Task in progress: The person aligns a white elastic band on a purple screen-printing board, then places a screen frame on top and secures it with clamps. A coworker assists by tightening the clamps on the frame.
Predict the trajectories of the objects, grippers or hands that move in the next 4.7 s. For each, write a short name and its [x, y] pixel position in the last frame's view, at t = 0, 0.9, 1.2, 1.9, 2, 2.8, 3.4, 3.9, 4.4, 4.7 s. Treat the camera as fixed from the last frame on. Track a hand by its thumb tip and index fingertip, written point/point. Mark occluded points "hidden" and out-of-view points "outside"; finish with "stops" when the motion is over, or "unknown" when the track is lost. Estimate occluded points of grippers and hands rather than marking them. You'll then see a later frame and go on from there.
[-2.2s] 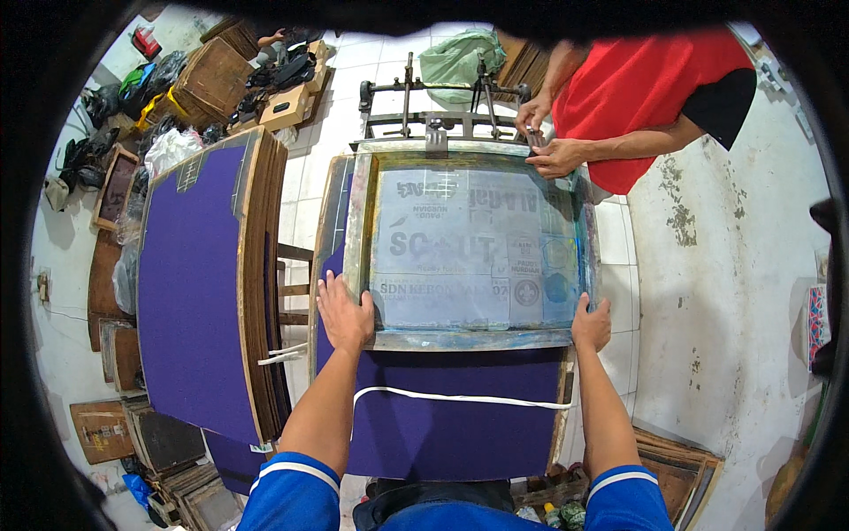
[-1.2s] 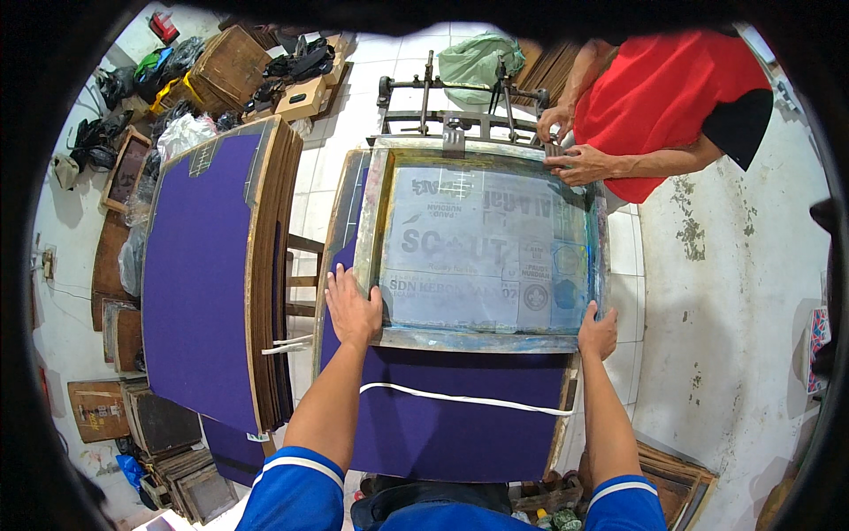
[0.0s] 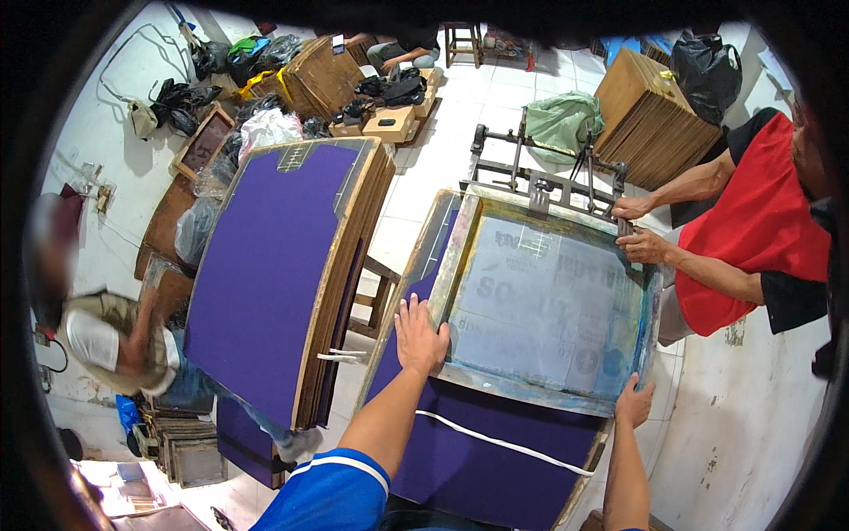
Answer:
left hand: [443, 325]/[421, 300] [440, 325]/[421, 300] [440, 324]/[420, 300] [443, 328]/[419, 296] [446, 345]/[423, 308] [445, 396]/[425, 353] stops
right hand: [637, 375]/[651, 384] [636, 375]/[646, 388] [635, 375]/[646, 388] [639, 376]/[651, 377] [645, 388]/[652, 387] [554, 522]/[547, 525] [546, 523]/[544, 523] [564, 506]/[562, 505] [557, 512]/[555, 510] [555, 511]/[554, 508]

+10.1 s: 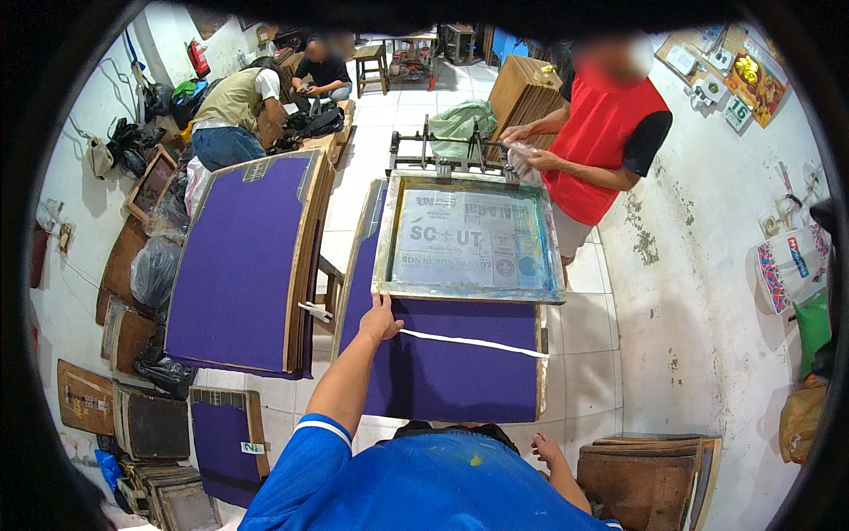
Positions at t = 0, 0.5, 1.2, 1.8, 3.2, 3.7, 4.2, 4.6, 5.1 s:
left hand: [401, 324]/[382, 291] [402, 324]/[382, 292] [402, 324]/[382, 293] [401, 325]/[382, 292] [402, 328]/[381, 294] [402, 326]/[381, 293] [402, 326]/[383, 292] [401, 324]/[384, 290] [370, 385]/[370, 393]
right hand: [533, 435]/[530, 438] [532, 436]/[531, 438] [531, 436]/[529, 438] [530, 437]/[528, 440] [530, 438]/[528, 441] [531, 435]/[529, 440] [530, 441]/[528, 443] [524, 455]/[522, 458] [544, 432]/[542, 435]

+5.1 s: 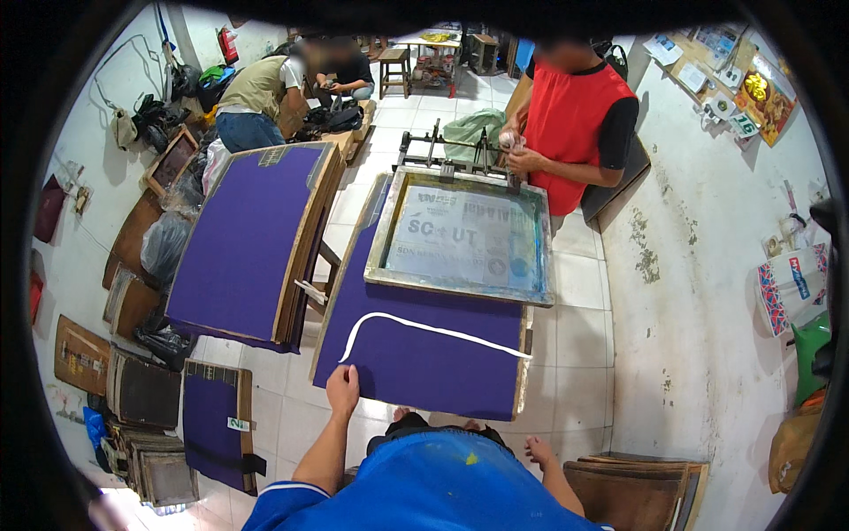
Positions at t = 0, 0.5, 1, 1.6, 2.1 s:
left hand: [353, 366]/[352, 375] [401, 443]/[389, 443] [382, 411]/[373, 412] [394, 424]/[403, 432] [390, 437]/[395, 433]
right hand: [524, 437]/[523, 441] [537, 420]/[537, 423] [512, 434]/[511, 439] [519, 434]/[519, 438] [518, 437]/[518, 441]

